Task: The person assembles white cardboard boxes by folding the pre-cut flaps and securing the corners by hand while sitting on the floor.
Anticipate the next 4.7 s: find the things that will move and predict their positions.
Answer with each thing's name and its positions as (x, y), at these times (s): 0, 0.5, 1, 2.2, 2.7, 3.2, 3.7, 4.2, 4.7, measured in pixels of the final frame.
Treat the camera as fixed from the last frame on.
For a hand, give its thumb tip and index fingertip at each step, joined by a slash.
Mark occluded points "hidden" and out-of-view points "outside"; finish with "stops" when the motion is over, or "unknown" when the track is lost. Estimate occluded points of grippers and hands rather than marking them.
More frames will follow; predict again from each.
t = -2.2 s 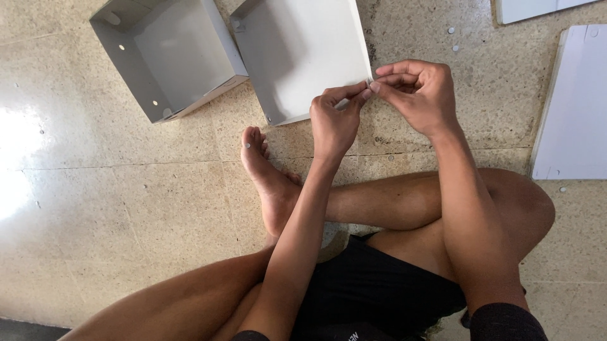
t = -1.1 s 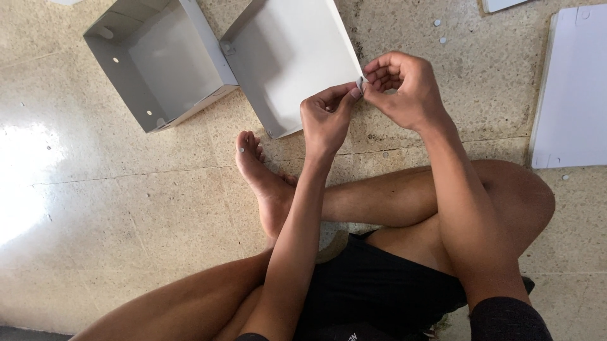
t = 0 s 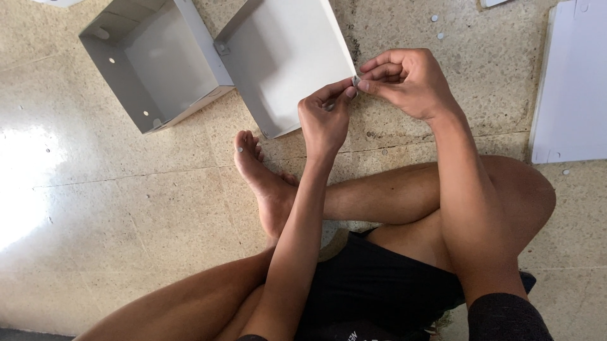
shallow white cardboard box lid: (283, 59) (288, 59) (286, 60) (288, 59) (287, 60) (286, 61) (290, 62) (298, 60) (289, 60)
right hand: (357, 87)/(359, 71) (363, 91)/(365, 74) (363, 87)/(363, 74) (363, 80)/(367, 77) (362, 82)/(364, 80) (361, 88)/(364, 83) (361, 97)/(366, 89) (367, 95)/(371, 87) (365, 87)/(363, 82)

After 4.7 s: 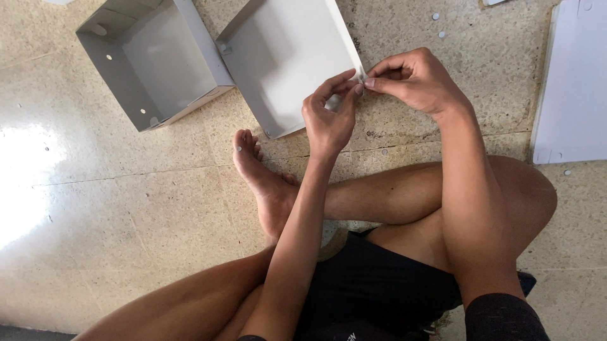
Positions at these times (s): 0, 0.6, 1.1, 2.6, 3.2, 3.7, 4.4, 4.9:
shallow white cardboard box lid: (287, 59) (286, 61) (286, 65) (291, 74) (298, 104) (320, 109) stops
left hand: (360, 85)/(354, 71) (361, 86)/(363, 78) (358, 84)/(361, 75) (356, 104)/(352, 81) (361, 118)/(366, 115) (359, 54)/(357, 62) (358, 59)/(359, 52) (359, 60)/(357, 49)
right hand: (364, 86)/(362, 81) (364, 85)/(364, 79) (365, 88)/(368, 77) (358, 93)/(360, 88) (361, 103)/(372, 79) (365, 54)/(367, 48) (367, 47)/(365, 50) (366, 47)/(362, 47)

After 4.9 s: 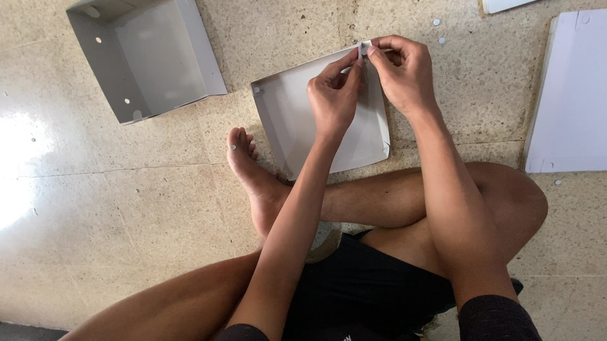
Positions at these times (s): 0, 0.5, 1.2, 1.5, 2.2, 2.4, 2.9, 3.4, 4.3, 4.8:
shallow white cardboard box lid: (320, 111) (320, 112) (321, 116) (323, 117) (353, 108) (353, 105) (343, 86) (343, 86) (350, 34) (341, 24)
left hand: (360, 62)/(359, 51) (355, 61)/(361, 54) (355, 61)/(356, 51) (348, 60)/(357, 49) (269, 73)/(259, 74) (279, 83)/(274, 87) (284, 76)/(277, 60) (283, 78)/(279, 57) (298, 67)/(284, 59) (312, 95)/(277, 62)
right hand: (368, 50)/(364, 49) (369, 54)/(367, 52) (372, 68)/(358, 53) (354, 64)/(355, 50) (394, 37)/(402, 36) (394, 69)/(398, 47) (377, 60)/(395, 21) (377, 61)/(391, 25) (385, 109)/(417, 63) (392, 91)/(404, 51)

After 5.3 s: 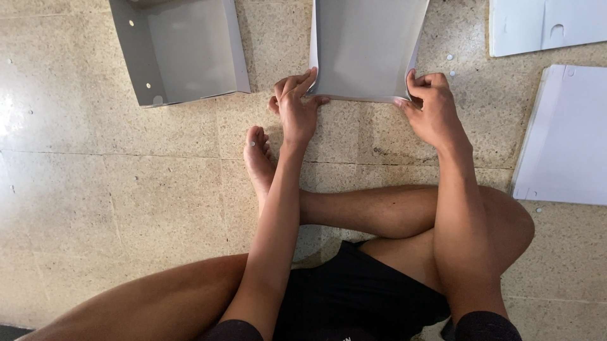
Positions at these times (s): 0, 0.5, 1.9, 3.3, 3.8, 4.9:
shallow white cardboard box lid: (366, 45) (365, 41) outside (361, 57) (365, 53) (366, 54)
deep white cardboard box base with holes: (180, 45) (180, 45) (321, 46) (345, 126) (343, 127) (396, 72)
left hand: (332, 99)/(316, 71) (327, 97)/(314, 70) (277, 74)/(231, 60) (324, 112)/(302, 75) (316, 109)/(292, 74) (320, 101)/(346, 79)
right hand: (400, 105)/(408, 76) (395, 103)/(408, 77) outside (387, 130)/(385, 107) (389, 121)/(437, 72) (408, 92)/(447, 45)

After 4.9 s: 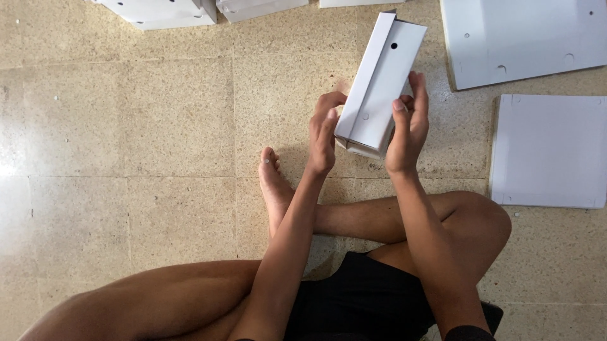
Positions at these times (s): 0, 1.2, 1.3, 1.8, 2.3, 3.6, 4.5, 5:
shallow white cardboard box lid: (364, 78) (357, 103) (358, 101) (364, 67) (364, 111) (347, 140) (384, 96) (347, 95)
deep white cardboard box base with holes: (387, 87) (384, 103) (386, 102) (396, 74) (392, 117) (373, 148) hidden hidden
left hand: (332, 111)/(349, 98) (337, 92)/(349, 77) (341, 91)/(348, 69) (330, 108)/(343, 87) (361, 122)/(355, 98) (353, 97)/(362, 73) (435, 127)/(451, 85) (355, 127)/(333, 105)
right hand: (396, 104)/(420, 73) (391, 125)/(409, 93) (386, 118)/(436, 74) (371, 147)/(381, 123) (412, 94)/(422, 80) (391, 99)/(387, 90) (448, 107)/(438, 98) (390, 150)/(426, 95)

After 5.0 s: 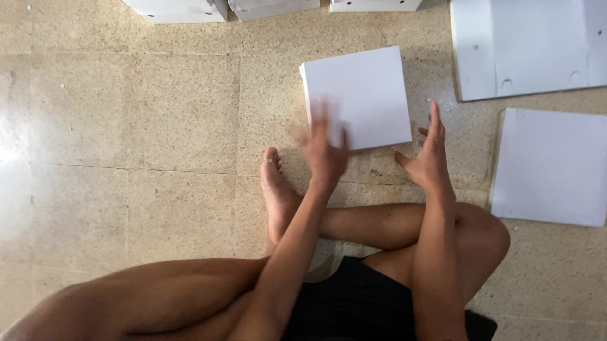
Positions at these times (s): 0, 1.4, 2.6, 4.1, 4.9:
flat pre-cut cardboard sheet with holes: (529, 45) (529, 45) outside (375, 135) (352, 134)
left hand: (362, 130)/(341, 107) outside outside/(570, 3) (309, 154)/(307, 139) (343, 196)/(330, 151)
right hand: (396, 156)/(436, 102) (474, 42)/(508, 16) (529, 99)/(510, 92) (425, 161)/(433, 151) (358, 170)/(380, 134)

